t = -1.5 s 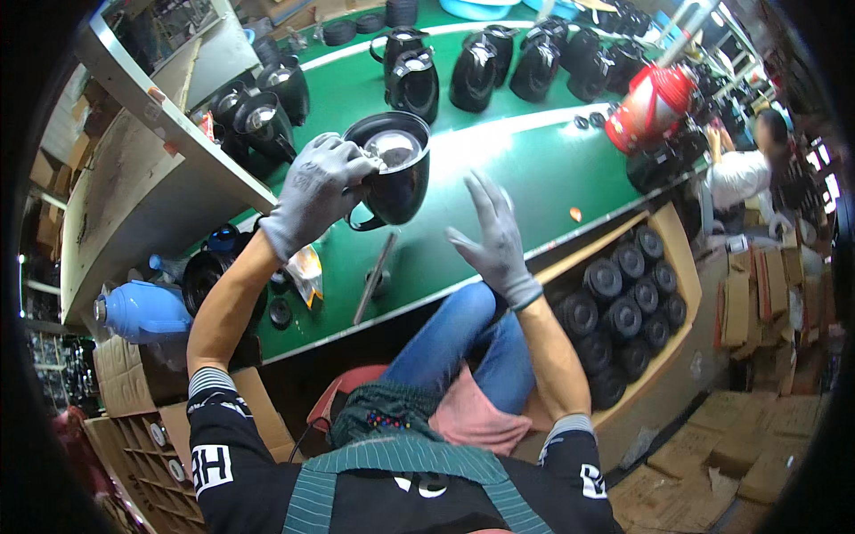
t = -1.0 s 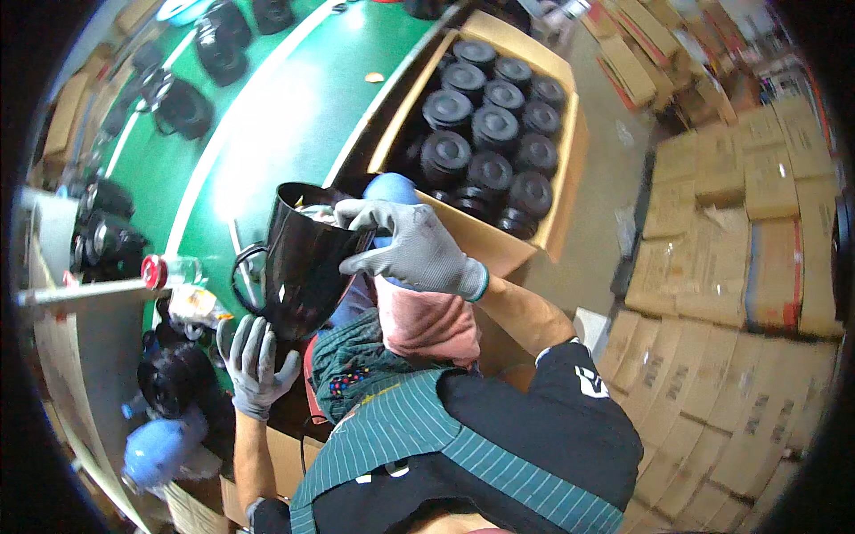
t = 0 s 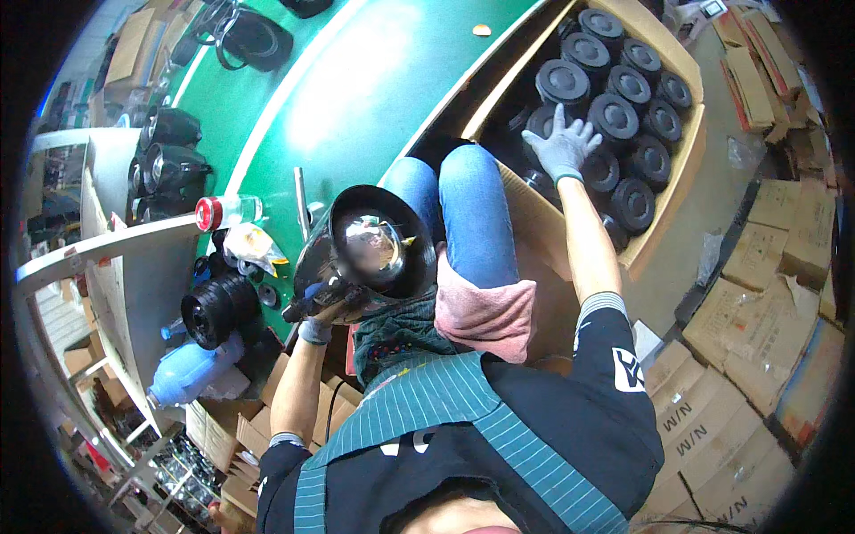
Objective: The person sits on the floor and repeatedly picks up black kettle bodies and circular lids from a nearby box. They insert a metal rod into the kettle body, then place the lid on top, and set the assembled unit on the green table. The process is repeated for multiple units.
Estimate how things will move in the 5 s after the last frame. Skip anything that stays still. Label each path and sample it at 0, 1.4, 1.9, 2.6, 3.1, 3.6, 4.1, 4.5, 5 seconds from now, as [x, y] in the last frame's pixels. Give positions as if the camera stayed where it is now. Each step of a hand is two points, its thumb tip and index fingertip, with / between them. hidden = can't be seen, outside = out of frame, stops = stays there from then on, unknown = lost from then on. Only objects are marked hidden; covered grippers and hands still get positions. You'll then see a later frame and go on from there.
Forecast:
black kettle body: [363, 251] [383, 299] [377, 300] [386, 309] [354, 310] [438, 298] [425, 319] [425, 330] [425, 330]
round black lid: [545, 127] [469, 265] [464, 275] [472, 281] [433, 304] [517, 263] [418, 275] [424, 312] [424, 312]
metal T-handle wrench: [303, 207] [303, 207] [303, 207] [303, 207] [303, 207] [303, 207] [313, 191] [434, 248] [426, 230]
left hand: [339, 297]/[340, 277] [336, 308]/[343, 286] [331, 296]/[323, 260] [339, 316]/[340, 288] [321, 289]/[313, 245] [395, 301]/[382, 269] [330, 201]/[304, 185] [413, 291]/[429, 234] [452, 291]/[402, 223]
right hand: [526, 134]/[562, 104] [467, 265]/[449, 225] [457, 270]/[434, 212] [459, 231]/[422, 240] [453, 294]/[420, 211] [505, 237]/[482, 210] [443, 250]/[430, 223] [500, 207]/[467, 192] [399, 206]/[375, 196]

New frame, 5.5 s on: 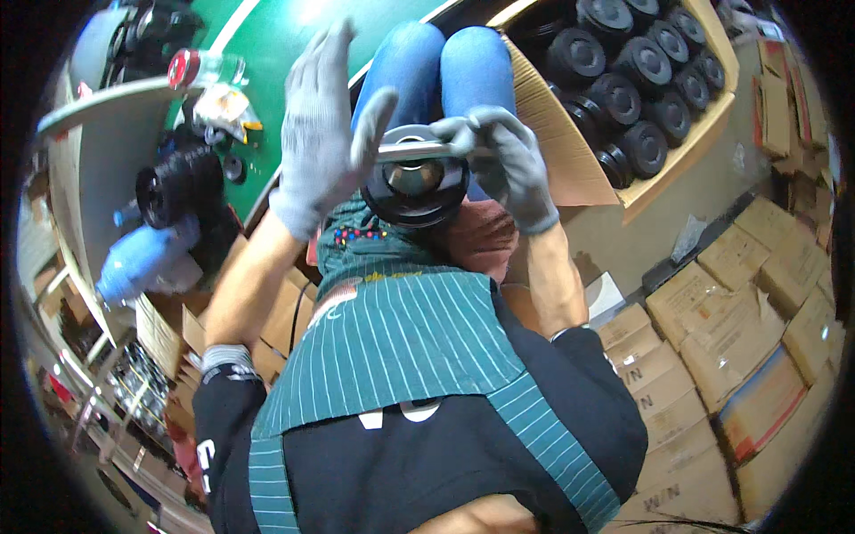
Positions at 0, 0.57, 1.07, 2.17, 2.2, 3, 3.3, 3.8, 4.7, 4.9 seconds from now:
black kettle body: [414, 220] [414, 220] [414, 220] [422, 55] [409, 62] outside stops
black kettle body: hidden hidden hidden hidden hidden outside outside hidden [406, 132] [377, 132]
round black lid: [414, 187] [414, 187] [414, 187] [525, 33] [511, 31] hidden hidden hidden hidden hidden
metal T-handle wrench: [417, 152] [453, 173] [296, 37] stops
left hand: [398, 94]/[352, 24] [540, 74]/[568, 76] [394, 1]/[424, 17] [344, 142]/[305, 103] [359, 151]/[321, 115] outside outside unknown
right hand: [501, 128]/[460, 122] [392, 308]/[415, 282] [470, 228]/[475, 166] [533, 53]/[498, 30] [529, 38]/[480, 23] [409, 2]/outside [400, 4]/outside outside [457, 221]/[501, 194] [418, 224]/[435, 192]

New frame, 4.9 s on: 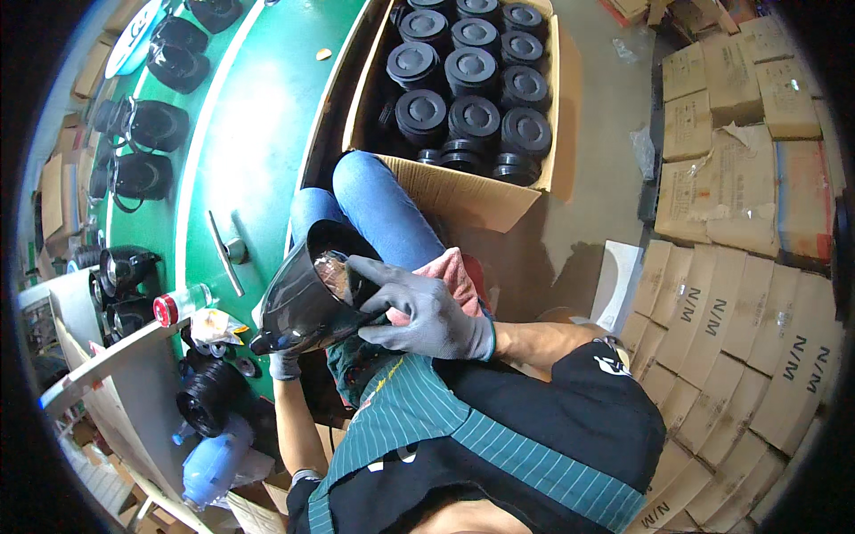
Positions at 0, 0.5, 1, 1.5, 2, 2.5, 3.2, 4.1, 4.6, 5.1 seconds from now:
black kettle body: [314, 291] [318, 308] [318, 291] [313, 304] [312, 308] [301, 304] [316, 314] [299, 320] [305, 308] [369, 312]
round black lid: [473, 117] [473, 114] [453, 122] [314, 288] [330, 298] [354, 246] [355, 258] [338, 286] [357, 267] [357, 281]
left hand: [305, 309]/[279, 275] [315, 317]/[292, 289] [321, 314]/[299, 286] [315, 317]/[312, 283] [267, 307]/[314, 285] [257, 335]/[244, 310] [280, 341]/[260, 314] [274, 324]/[259, 300] [275, 315]/[265, 293] [276, 270]/[249, 254]
right hand: [367, 338]/[364, 309] [442, 154]/[439, 126] [452, 147]/[452, 128] [374, 308]/[364, 280] [394, 320]/[371, 284] [350, 218]/[349, 232] [336, 236]/[319, 231] [348, 287]/[311, 222] [369, 282]/[329, 212] [384, 302]/[332, 270]

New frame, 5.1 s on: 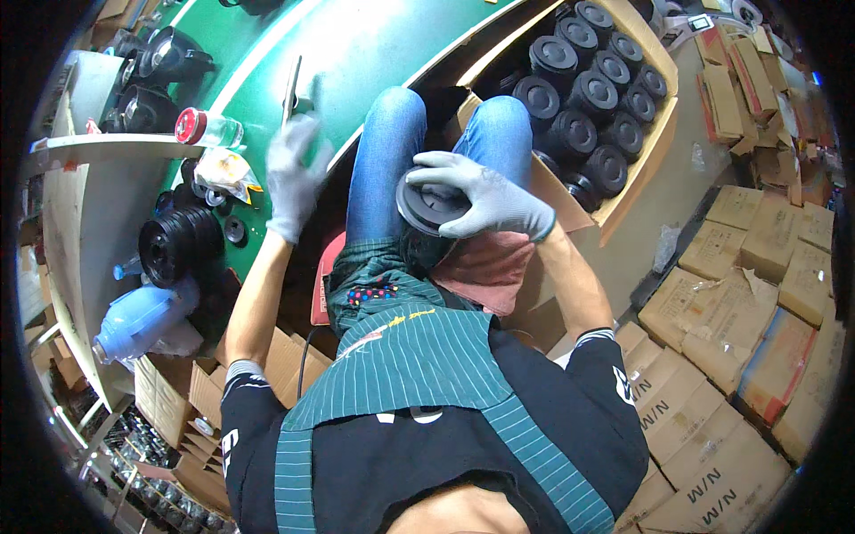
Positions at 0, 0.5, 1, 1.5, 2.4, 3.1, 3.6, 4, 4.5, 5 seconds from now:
black kettle body: [425, 238] [413, 244] [413, 244] [413, 244] [413, 244] [418, 269] [336, 84] [273, 7] outside outside
round black lid: [430, 202] [413, 229] [413, 229] [413, 229] [413, 229] [418, 259] [406, 67] hidden hidden hidden
metal T-handle wrench: [293, 96] [436, 152] [427, 171] [417, 193] [430, 190] [303, 117] [298, 120] stops
left hand: [333, 150]/[317, 119] [404, 167]/[422, 138] [477, 231]/[452, 152] [422, 97]/[452, 146] [490, 128]/[502, 140] [299, 139]/[282, 119] [320, 129]/[281, 89] [273, 16]/outside outside [180, 68]/[174, 57]
right hand: [445, 235]/[411, 178] [525, 126]/[476, 104] [428, 111]/[393, 111] [468, 294]/[470, 293] [393, 311]/[407, 293] [435, 313]/[432, 243] [411, 52]/[370, 74] [377, 62]/[393, 30] stops

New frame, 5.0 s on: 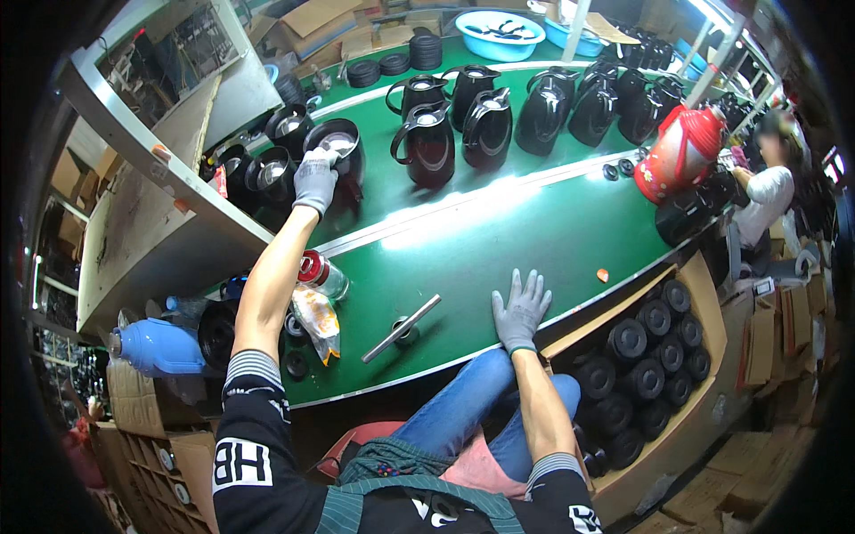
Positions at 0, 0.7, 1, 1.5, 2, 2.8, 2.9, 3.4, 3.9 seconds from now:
black kettle body: [338, 156] [460, 409] [447, 454] [396, 434] [407, 411] [421, 450] [421, 453] [442, 443] [444, 450]
round black lid: hidden [617, 422] [617, 422] [617, 422] [616, 408] [482, 495] [483, 495] [513, 487] [519, 501]
left hand: [335, 174]/[336, 158] [389, 420]/[399, 405] [403, 446]/[421, 415] [378, 399]/[401, 392] [374, 378]/[407, 384] [408, 426]/[431, 404] [402, 432]/[428, 413] [368, 363]/[414, 383] [400, 415]/[423, 400]
right hand: [496, 291]/[520, 268] [470, 450]/[483, 445] [476, 519]/[498, 511] [476, 532]/[496, 506] [596, 404]/[631, 395] [448, 517]/[469, 497] [445, 514]/[470, 495] [518, 489]/[541, 426] [513, 522]/[541, 445]

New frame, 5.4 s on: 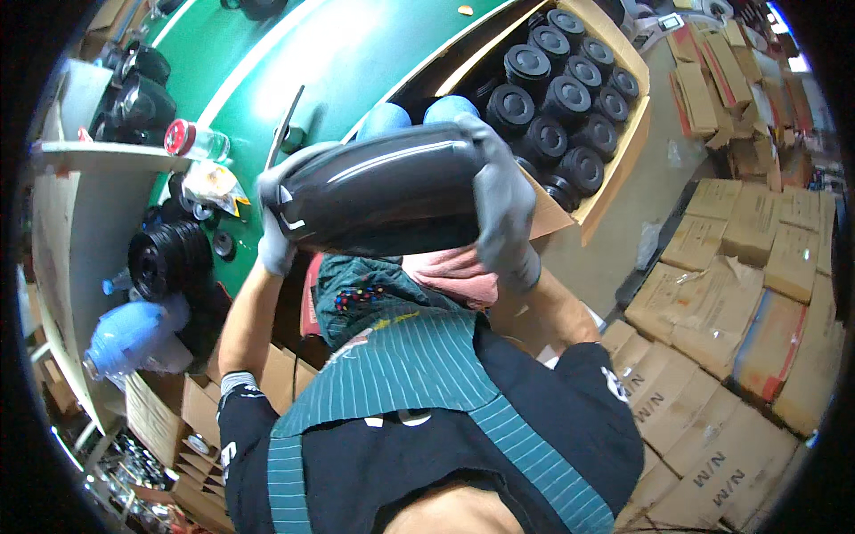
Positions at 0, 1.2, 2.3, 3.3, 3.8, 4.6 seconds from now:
black kettle body: [377, 191] [351, 229] [367, 207] [467, 193] [462, 201] [486, 214]
round black lid: [478, 180] [440, 216] [504, 200] hidden hidden hidden
left hand: [336, 194]/[336, 159] [301, 210]/[315, 190] [265, 186]/[318, 169] [443, 261]/[415, 140] [410, 250]/[376, 136] [426, 278]/[438, 233]
right hand: [483, 167]/[459, 124] [455, 208]/[434, 137] [470, 236]/[453, 137] [466, 199]/[489, 165] [489, 212]/[506, 176] [531, 205]/[511, 174]

